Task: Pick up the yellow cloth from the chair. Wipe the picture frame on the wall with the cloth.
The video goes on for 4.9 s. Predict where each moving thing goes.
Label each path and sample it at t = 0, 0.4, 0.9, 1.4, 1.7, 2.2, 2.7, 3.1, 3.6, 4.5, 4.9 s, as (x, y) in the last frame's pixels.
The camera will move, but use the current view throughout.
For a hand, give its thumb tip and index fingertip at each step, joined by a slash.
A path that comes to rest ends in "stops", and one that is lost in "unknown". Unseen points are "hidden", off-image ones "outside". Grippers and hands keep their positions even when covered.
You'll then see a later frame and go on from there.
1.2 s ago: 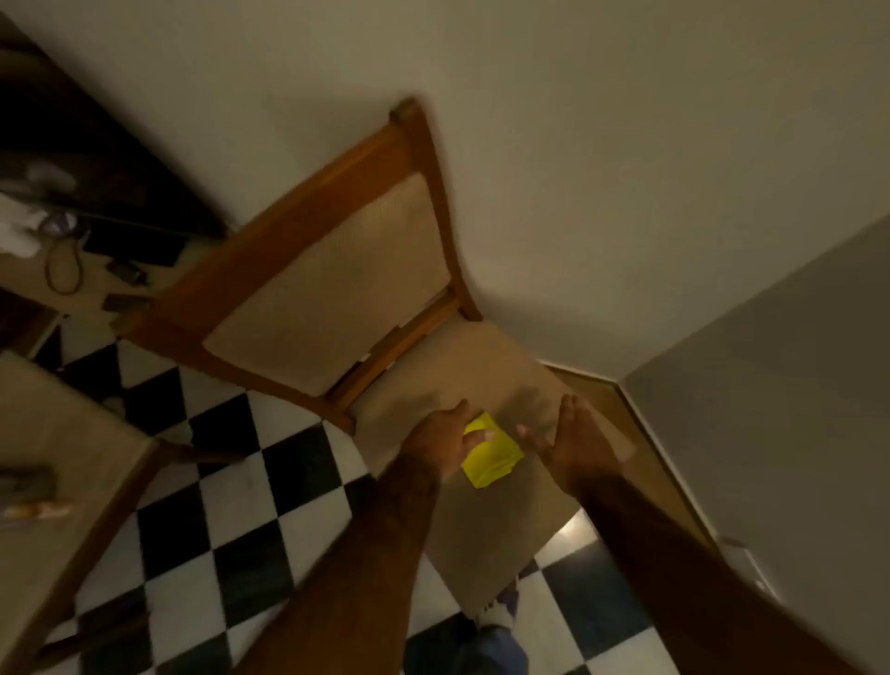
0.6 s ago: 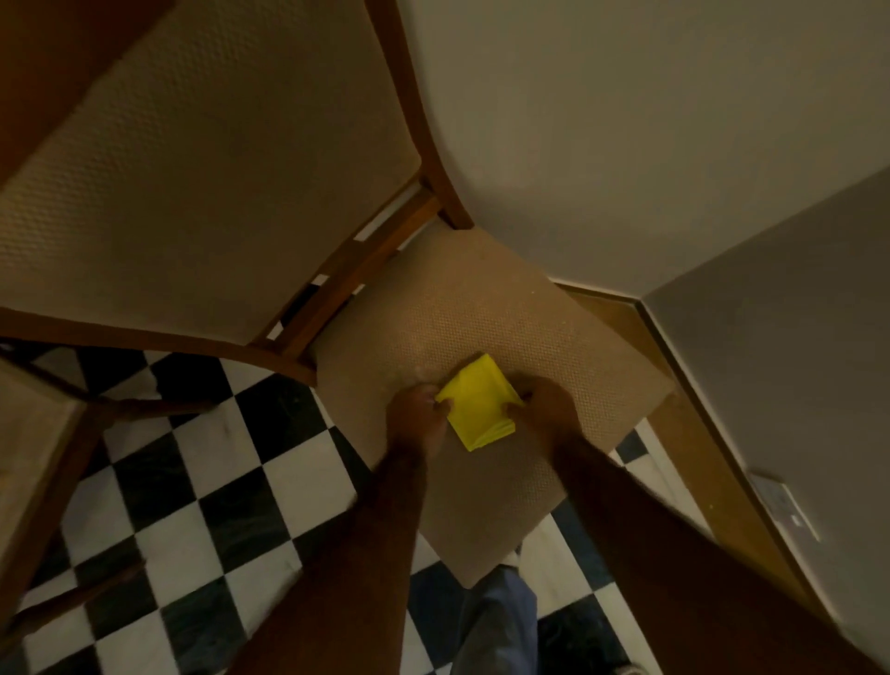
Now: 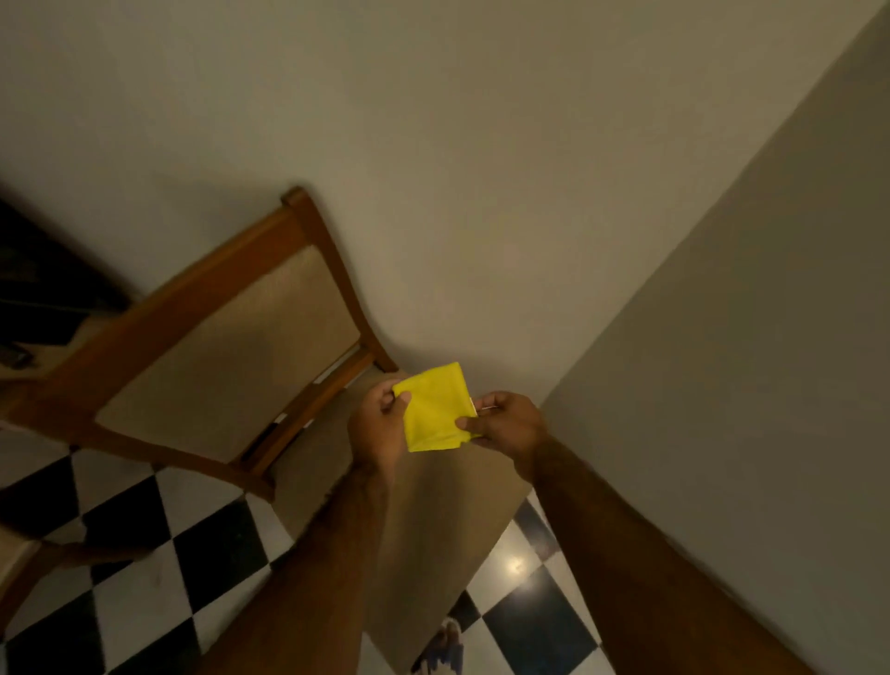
folded yellow cloth: (435, 408) (546, 286) hidden hidden hidden hidden hidden hidden hidden hidden hidden
left hand: (404, 397)/(400, 390) (496, 258)/(489, 239) unknown
right hand: (459, 431)/(469, 414) (591, 309)/(584, 316) unknown

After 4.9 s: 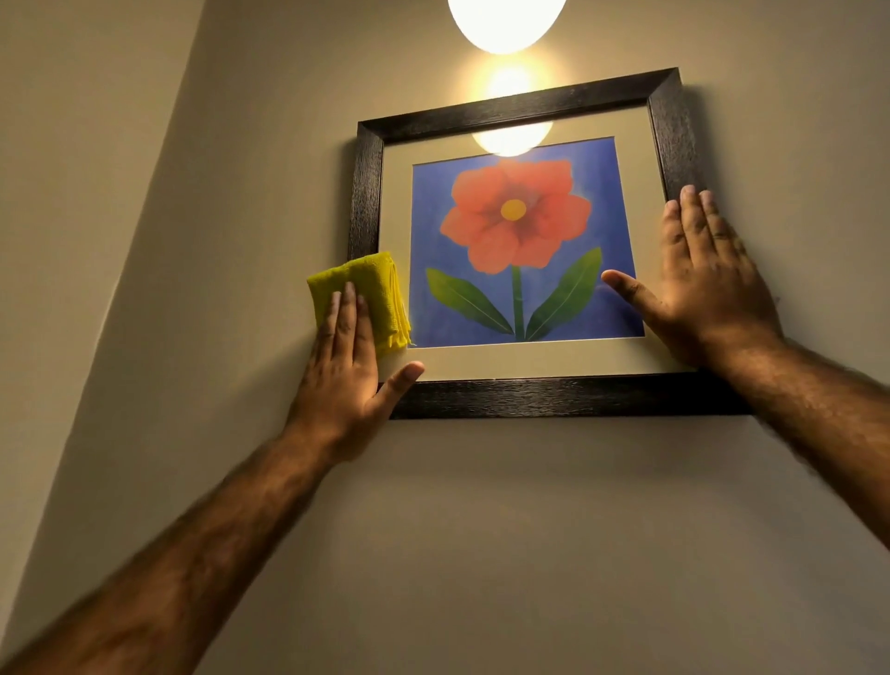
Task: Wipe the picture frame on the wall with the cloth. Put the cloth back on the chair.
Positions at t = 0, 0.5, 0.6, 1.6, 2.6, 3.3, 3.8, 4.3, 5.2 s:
folded yellow cloth: (360, 303) (367, 185) (365, 197) (366, 205) (363, 284) (184, 422) outside hidden hidden
left hand: (415, 362)/(359, 297) (424, 220)/(368, 177) (422, 243)/(365, 197) (419, 251)/(365, 203) (355, 274)/(333, 256) (156, 418)/(144, 399) outside unknown
right hand: (612, 271)/(684, 200) (612, 274)/(683, 199) (611, 273)/(684, 199) (612, 272)/(684, 199) (615, 278)/(684, 208) (204, 430)/(244, 426) outside unknown

